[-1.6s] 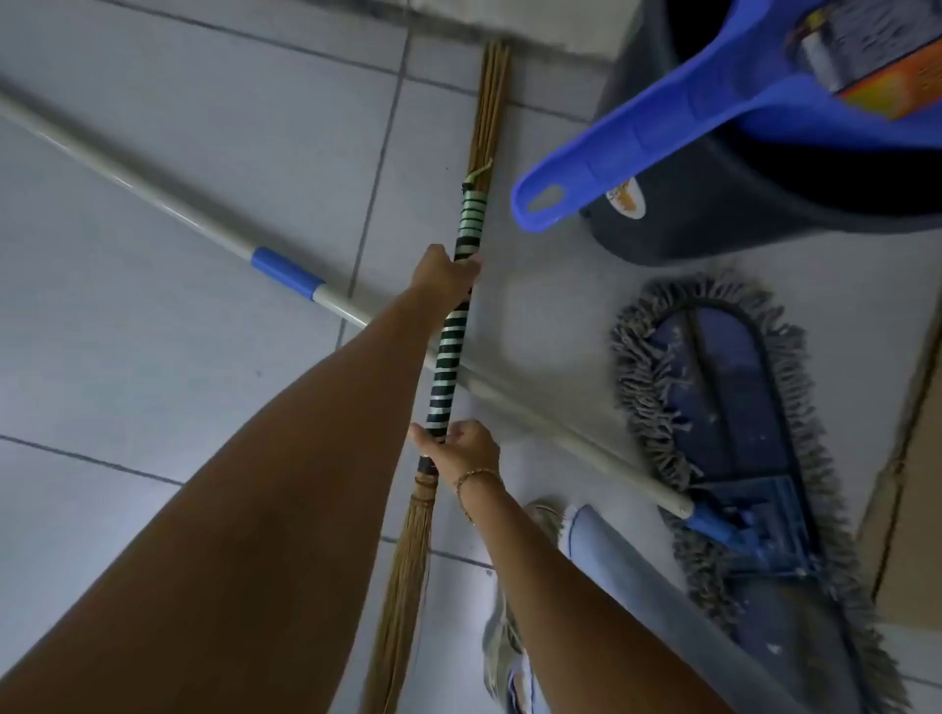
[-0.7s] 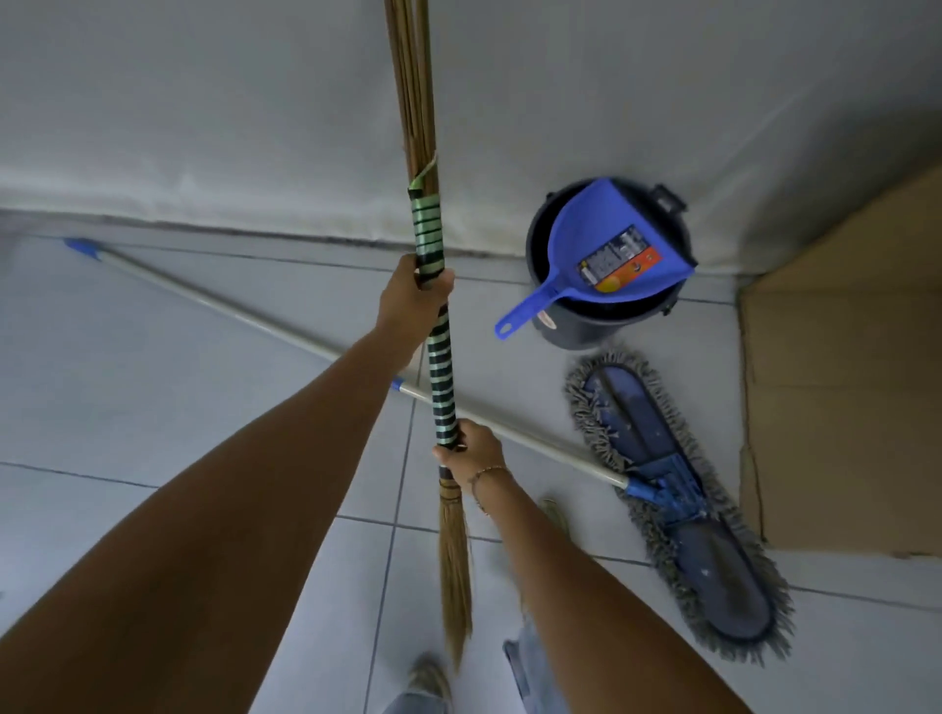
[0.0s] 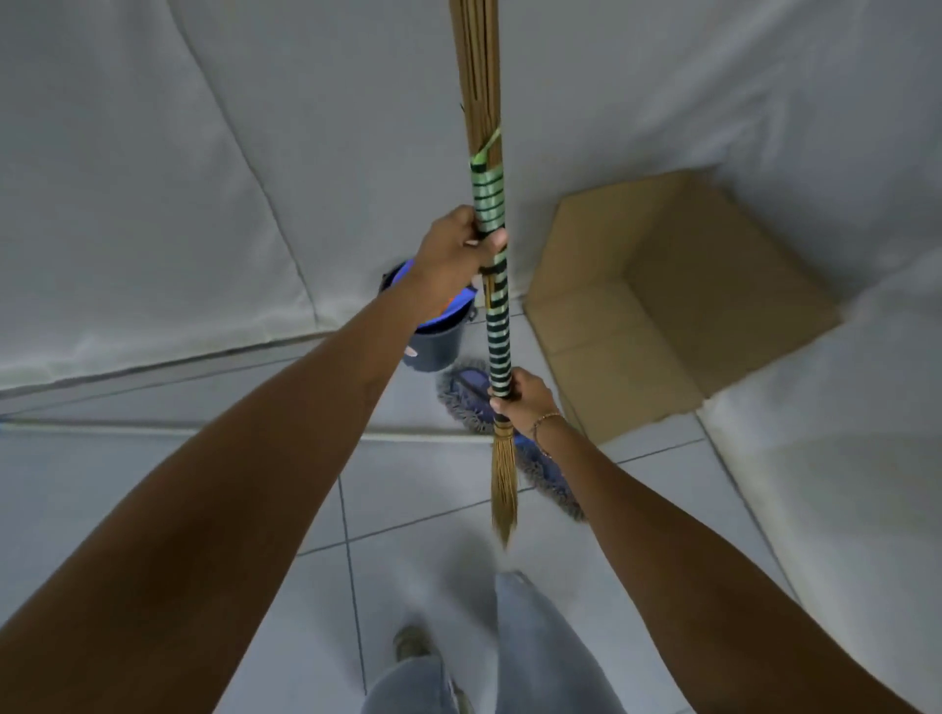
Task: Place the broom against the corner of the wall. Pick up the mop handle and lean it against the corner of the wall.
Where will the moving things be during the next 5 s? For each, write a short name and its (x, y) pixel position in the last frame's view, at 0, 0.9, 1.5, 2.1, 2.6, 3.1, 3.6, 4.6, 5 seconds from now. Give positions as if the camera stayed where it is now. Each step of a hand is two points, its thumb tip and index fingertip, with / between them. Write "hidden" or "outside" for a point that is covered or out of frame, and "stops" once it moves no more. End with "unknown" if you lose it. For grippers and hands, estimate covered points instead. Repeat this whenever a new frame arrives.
stick broom with green and black striped grip: (497, 317) (798, 312) (807, 210) (718, 185) (663, 216) (655, 224) (662, 209) (603, 287) (603, 287)
left hand: (502, 242)/(497, 236) (916, 261)/(892, 245) (925, 119)/(901, 114) (807, 86)/(792, 81) (713, 144)/(707, 138) (698, 167)/(691, 159) (693, 152)/(682, 153) (576, 374)/(528, 347) (425, 457)/(375, 436)
right hand: (493, 407)/(498, 388) (808, 390)/(806, 384) (786, 275)/(786, 274) (722, 216)/(723, 214) (667, 229)/(668, 232) (654, 236)/(655, 240) (678, 207)/(672, 207) (586, 338)/(592, 353) (446, 416)/(456, 426)

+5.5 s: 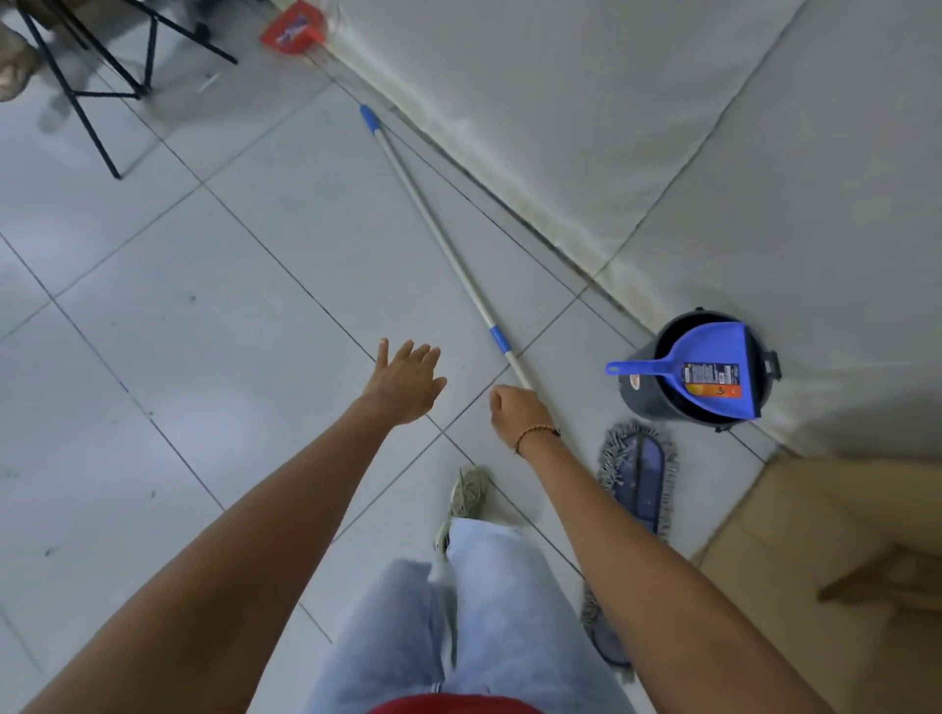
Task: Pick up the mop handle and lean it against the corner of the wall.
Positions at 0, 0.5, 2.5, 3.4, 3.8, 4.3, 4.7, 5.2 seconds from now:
blue flat mop with white handle: (503, 346) (503, 346) (594, 293) (924, 557) outside outside outside outside
left hand: (443, 378)/(434, 347) (432, 290)/(429, 273) (637, 142)/(653, 129) outside unknown
right hand: (503, 396)/(498, 416) (505, 322)/(502, 335) (571, 331)/(572, 338) (840, 528)/(851, 529) outside outside outside outside

